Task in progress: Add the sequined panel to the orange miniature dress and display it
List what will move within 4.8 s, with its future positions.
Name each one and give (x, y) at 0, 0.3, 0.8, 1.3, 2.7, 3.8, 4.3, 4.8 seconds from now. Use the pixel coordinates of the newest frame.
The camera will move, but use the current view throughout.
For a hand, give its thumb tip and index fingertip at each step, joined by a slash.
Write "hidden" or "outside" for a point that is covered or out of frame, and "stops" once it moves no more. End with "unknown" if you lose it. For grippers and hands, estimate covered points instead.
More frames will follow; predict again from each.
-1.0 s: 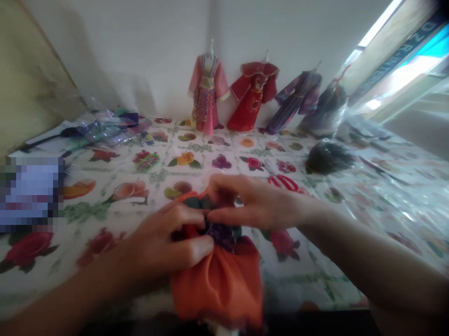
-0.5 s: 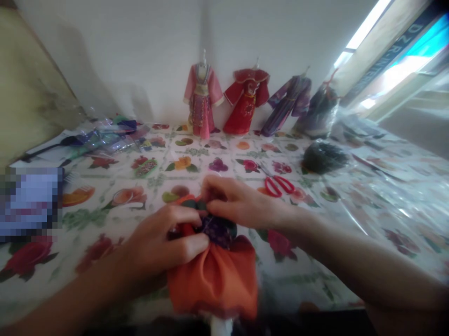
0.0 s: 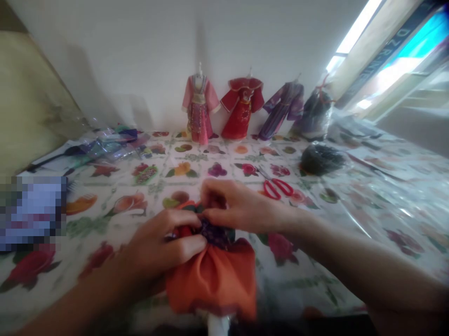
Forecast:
orange miniature dress with sequined panel on a white mannequin: (213, 241) (208, 225) (202, 164) (203, 153) (198, 146) (210, 154) (208, 157) (212, 158)
left hand: (192, 246)/(204, 239) (193, 233)/(200, 216) (200, 152)/(190, 129) (204, 142)/(197, 118) (172, 132)/(187, 122) (183, 127)/(185, 116) (191, 122)/(194, 120) (201, 128)/(200, 108)
right hand: (204, 213)/(209, 210) (216, 176)/(220, 181) (219, 149)/(212, 137) (210, 130)/(207, 122) unknown

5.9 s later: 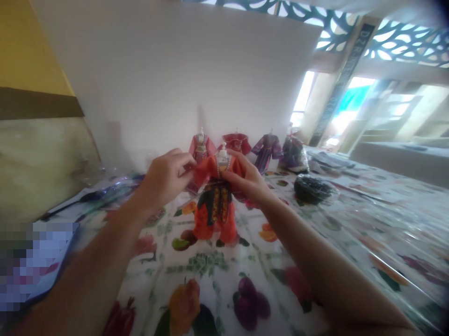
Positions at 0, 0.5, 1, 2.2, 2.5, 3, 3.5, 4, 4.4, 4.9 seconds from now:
left hand: (192, 172)/(195, 171) (194, 177)/(197, 176) (200, 178)/(203, 177) (190, 170)/(198, 170) (195, 173)/(202, 166) (207, 178)/(205, 171) (209, 183)/(205, 181) (206, 182)/(202, 183) (211, 211)/(199, 221) (215, 222)/(199, 233)
right hand: (223, 172)/(223, 150) (235, 164)/(238, 142) (186, 225)/(190, 211) (221, 230)/(218, 233) (241, 198)/(239, 203) (243, 202)/(237, 185) (225, 221)/(230, 222) (236, 220)/(242, 224) (239, 223)/(246, 226) (236, 214)/(248, 222)

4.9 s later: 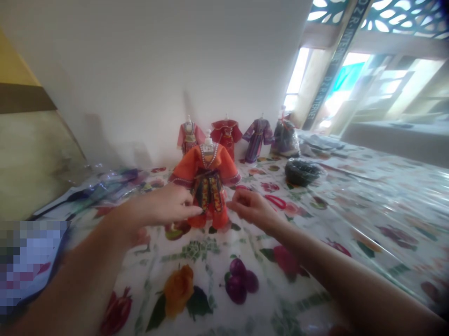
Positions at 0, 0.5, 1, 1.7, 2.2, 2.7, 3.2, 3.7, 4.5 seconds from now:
left hand: (202, 211)/(187, 223) (201, 187)/(187, 197) (197, 181)/(189, 187) (190, 171)/(190, 178) (193, 169)/(196, 170) (189, 166)/(197, 166) (194, 181)/(195, 182) (194, 180)/(195, 182) (203, 170)/(193, 174)
right hand: (224, 202)/(237, 209) (235, 164)/(237, 156) (201, 142)/(204, 143) (198, 143)/(205, 152) (198, 142)/(205, 153) (196, 141)/(199, 151) (197, 142)/(202, 152) (198, 141)/(204, 153) (209, 138)/(203, 136)

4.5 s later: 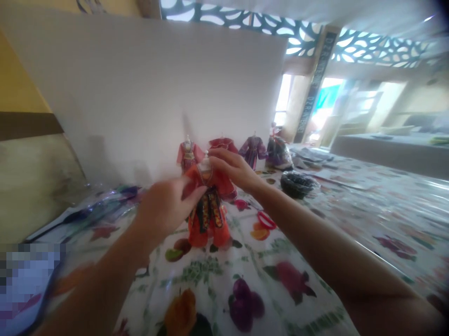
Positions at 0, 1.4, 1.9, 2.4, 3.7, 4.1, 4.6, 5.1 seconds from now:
left hand: (204, 187)/(194, 191) (210, 194)/(207, 173) (215, 192)/(213, 181) (215, 192)/(212, 181) (212, 189)/(207, 177) stops
right hand: (209, 159)/(203, 156) (217, 158)/(209, 155) (205, 154)/(207, 163) (204, 155)/(204, 159) (215, 161)/(206, 160) (213, 182)/(208, 177) (215, 177)/(211, 175) (198, 150)/(198, 158)

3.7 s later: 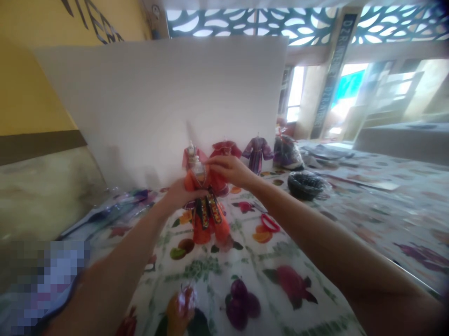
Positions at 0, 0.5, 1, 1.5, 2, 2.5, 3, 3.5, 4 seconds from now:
right hand: (211, 167)/(203, 165) (209, 186)/(205, 181) (211, 181)/(208, 180) (193, 157)/(194, 164) (200, 158)/(199, 164) (220, 188)/(215, 178) (228, 181)/(224, 168) (238, 187)/(236, 189) (232, 200)/(230, 203)

